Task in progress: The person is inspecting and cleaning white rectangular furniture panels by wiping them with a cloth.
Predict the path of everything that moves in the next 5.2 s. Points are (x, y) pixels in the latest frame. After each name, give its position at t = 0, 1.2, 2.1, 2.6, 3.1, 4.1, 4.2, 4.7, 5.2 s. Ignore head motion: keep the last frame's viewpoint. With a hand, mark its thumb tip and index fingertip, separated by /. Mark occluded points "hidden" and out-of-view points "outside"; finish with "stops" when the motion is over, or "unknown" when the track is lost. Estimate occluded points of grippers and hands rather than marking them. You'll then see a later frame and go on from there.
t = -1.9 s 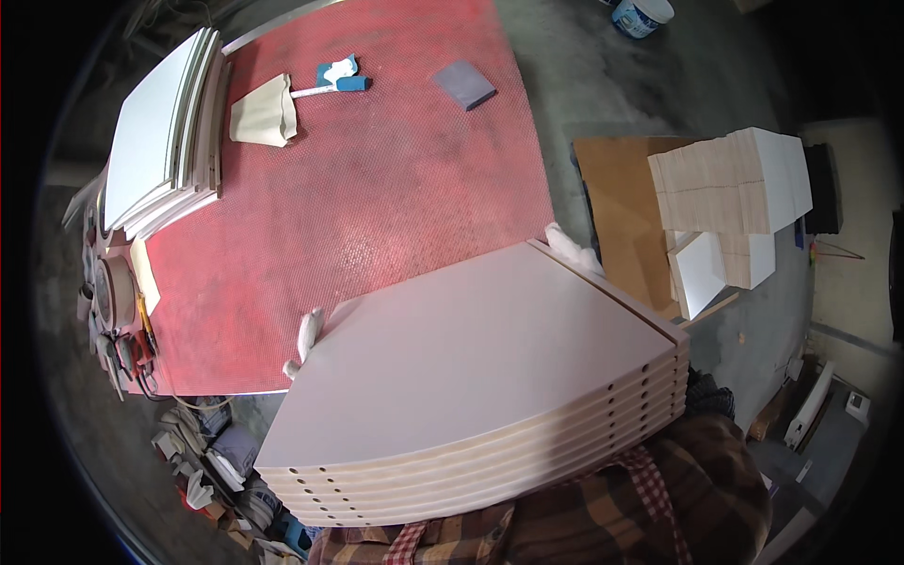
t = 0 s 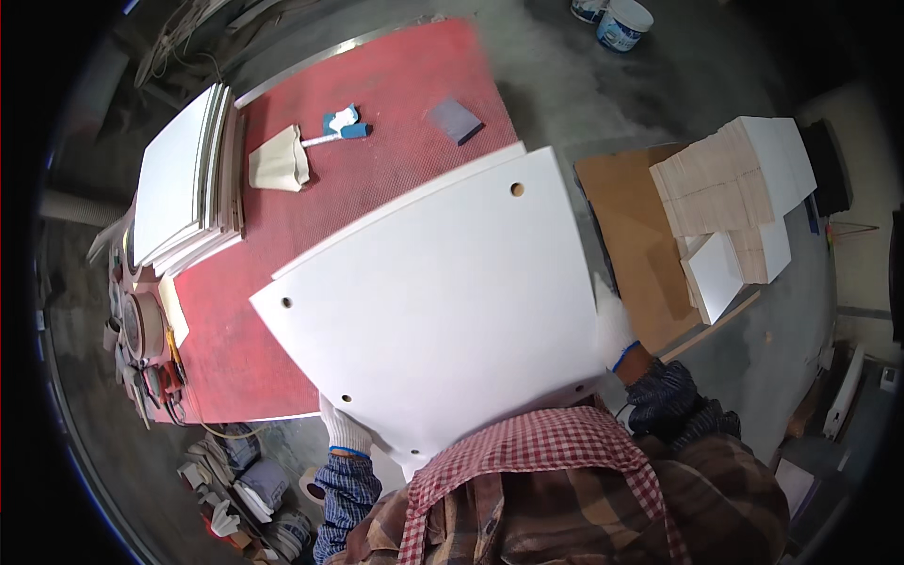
beige cloth: (280, 161) (268, 161) (473, 281) (497, 335) (543, 248) (458, 236) (416, 244) (480, 377) (413, 401)
left hand: (320, 379)/(343, 367) (320, 344)/(329, 354) (390, 370)/(358, 365) (389, 350)/(370, 347) (398, 372)/(376, 352) (384, 380)/(357, 360) (389, 377)/(365, 358) (341, 428)/(333, 416) (353, 423)/(339, 409)
right hand: (584, 289)/(582, 282) (295, 198)/(285, 151) (507, 319)/(498, 294) (466, 347)/(456, 306) (495, 241)/(513, 200) (426, 240)/(438, 199) (387, 254)/(389, 212) (474, 398)/(447, 359) (420, 419)/(389, 401)

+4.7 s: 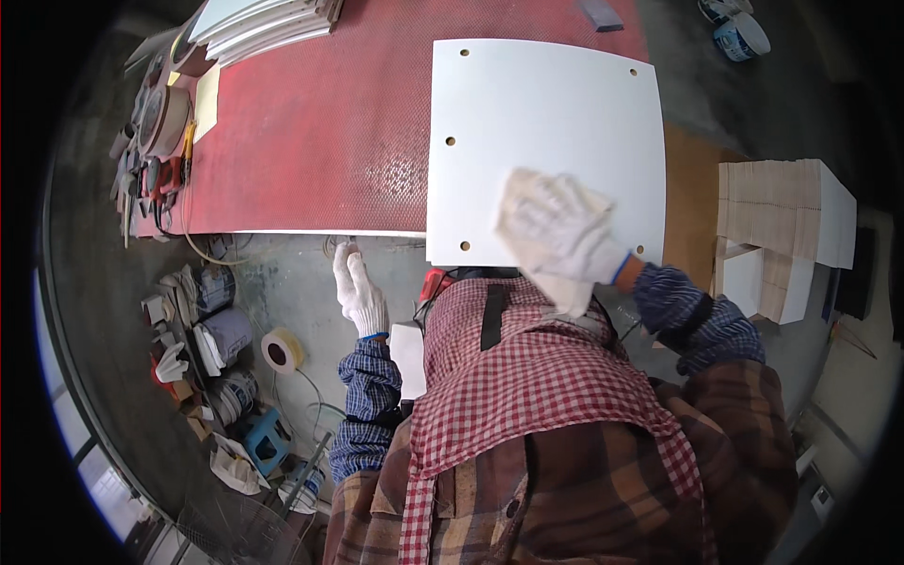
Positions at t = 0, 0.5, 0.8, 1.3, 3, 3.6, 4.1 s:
white panel with holes and groove: (545, 148) (545, 148) (545, 148) (545, 148) (550, 179) (630, 162) (572, 10)
beige cloth: (554, 233) (458, 235) (617, 239) (586, 154) (647, 259) (772, 190) (703, 103)
left hand: (352, 257)/(345, 244) (378, 245)/(365, 226) (434, 194)/(402, 173) (439, 218)/(423, 193) (448, 292)/(452, 257) (411, 234)/(420, 167) (423, 13)/(413, 6)
right hand: (528, 263)/(515, 209) (454, 270)/(429, 236) (583, 272)/(588, 222) (555, 182)/(561, 135) (648, 261)/(652, 245) (784, 199)/(770, 179) (719, 80)/(707, 79)

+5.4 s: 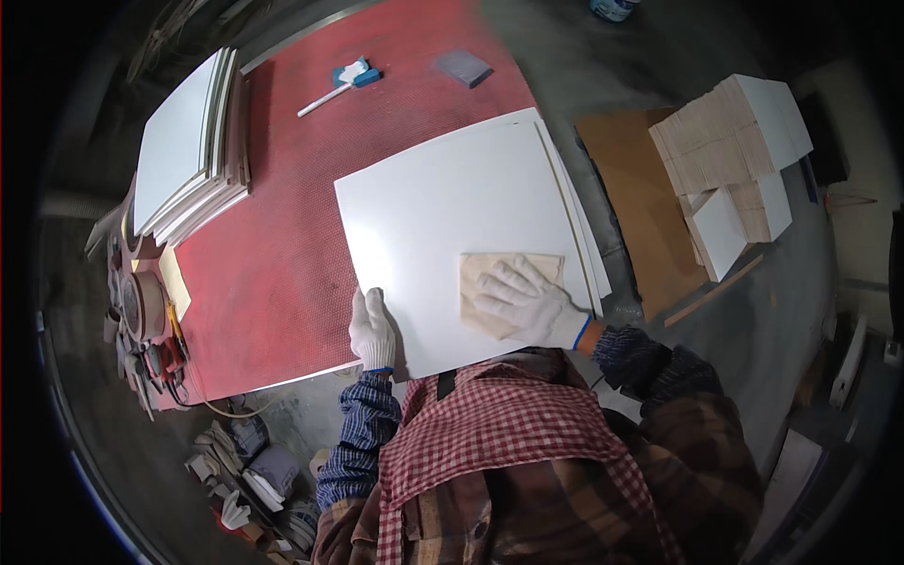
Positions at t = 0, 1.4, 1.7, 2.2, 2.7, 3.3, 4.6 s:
white panel with holes and groove: (459, 240) (461, 246) (452, 249) (443, 251) (434, 264) (439, 264) (463, 242)
beige cloth: (506, 290) (411, 349) (515, 207) (515, 204) (502, 217) (376, 253) (495, 249)
left hand: (371, 292)/(371, 287) (311, 304)/(373, 285) (375, 315)/(395, 307) (379, 312)/(395, 313) (406, 348)/(404, 339) (419, 351)/(414, 341) (382, 292)/(377, 286)
right hand: (499, 321)/(481, 286) (431, 386)/(396, 359) (503, 254)/(489, 217) (507, 237)/(497, 199) (499, 254)/(484, 216) (400, 300)/(366, 285) (491, 296)/(466, 258)

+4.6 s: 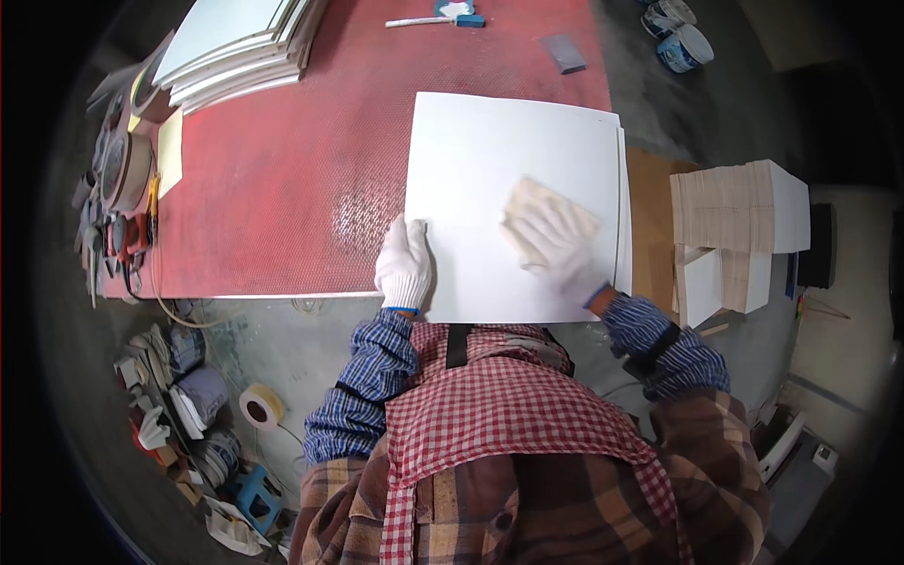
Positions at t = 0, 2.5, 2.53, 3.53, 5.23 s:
white panel with holes and groove: (516, 205) (514, 201) (514, 201) (515, 201) (366, 204)
beige cloth: (547, 222) (425, 242) (423, 227) (422, 233) (607, 274)
left hand: (418, 224)/(408, 217) (442, 296)/(432, 294) (444, 296)/(435, 293) (449, 293)/(438, 288) (293, 279)/(305, 275)
right hand: (524, 265)/(517, 219) (420, 265)/(402, 248) (418, 253)/(401, 236) (417, 271)/(411, 257) (617, 243)/(624, 233)

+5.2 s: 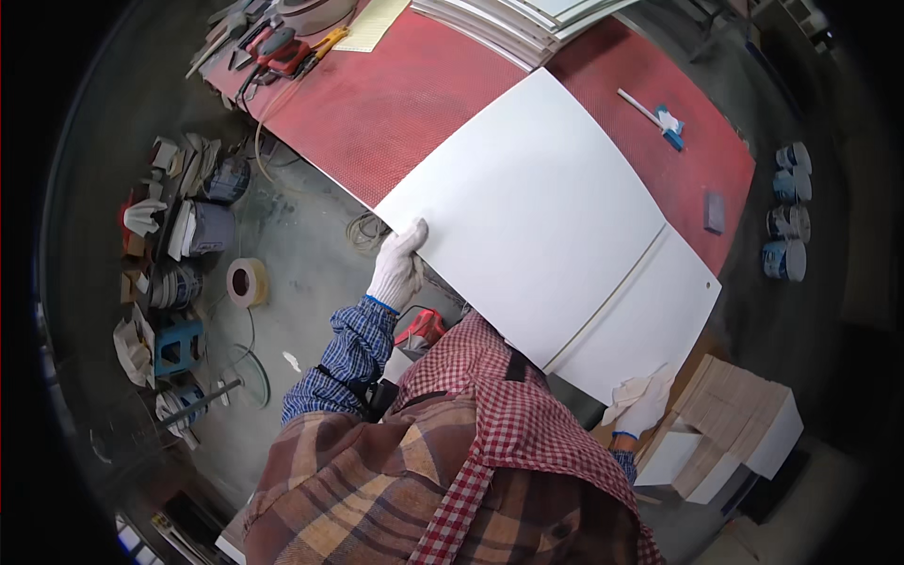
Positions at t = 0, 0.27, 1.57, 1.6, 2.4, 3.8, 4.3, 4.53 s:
white panel with holes and groove: (525, 215) (494, 185) (471, 172) stops
beige cloth: (631, 395) (637, 397) (641, 391) (641, 390) (639, 386) (629, 346) stops
red plastic stool with white cushion: (418, 335) (418, 335) (396, 369) (397, 368) (386, 360) (408, 338) stops
left hand: (420, 220)/(430, 224) (384, 207)/(399, 209) (420, 399)/(415, 378) (420, 400)/(416, 381) (339, 429)/(335, 425) (349, 127)/(347, 118) (337, 136)/(337, 126) (338, 137)/(337, 129)
right hand: (661, 378)/(666, 374) (665, 372)/(668, 367) (660, 371)/(669, 364) (660, 370)/(670, 362) (656, 374)/(667, 368) (697, 205)/(706, 196) (677, 153)/(688, 139) (682, 156)/(687, 150)

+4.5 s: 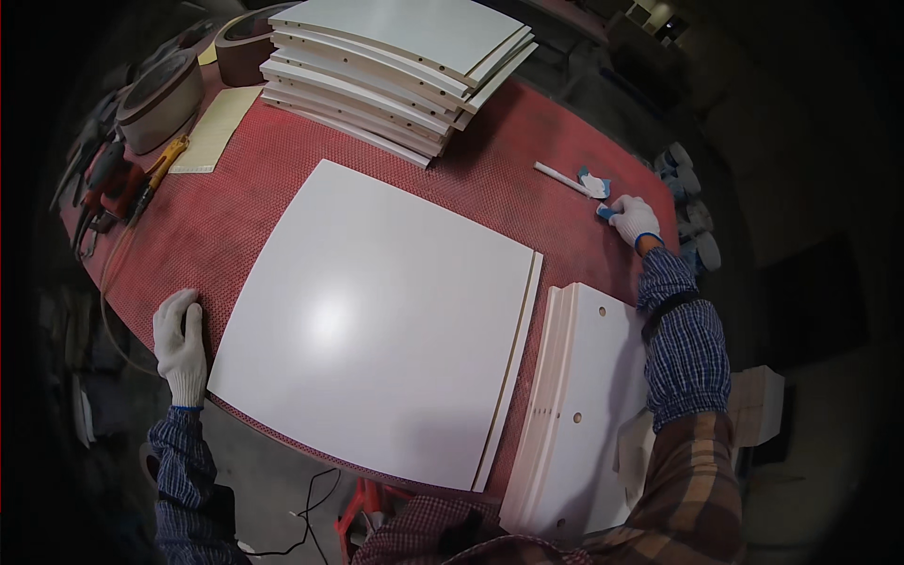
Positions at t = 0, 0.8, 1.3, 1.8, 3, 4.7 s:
small blue bottle: (606, 213) (258, 268) (235, 275) (251, 279) (407, 169) (609, 277)
left hand: (191, 310)/(189, 296) (190, 290)/(190, 277) (187, 290)/(185, 272) (187, 288)/(181, 271) (183, 295)/(174, 278) (183, 284)/(177, 266)
right hand: (613, 219)/(616, 210) (254, 255)/(235, 250) (222, 274)/(197, 275) (238, 280)/(215, 289) (440, 166)/(407, 131) (677, 418)/(690, 387)

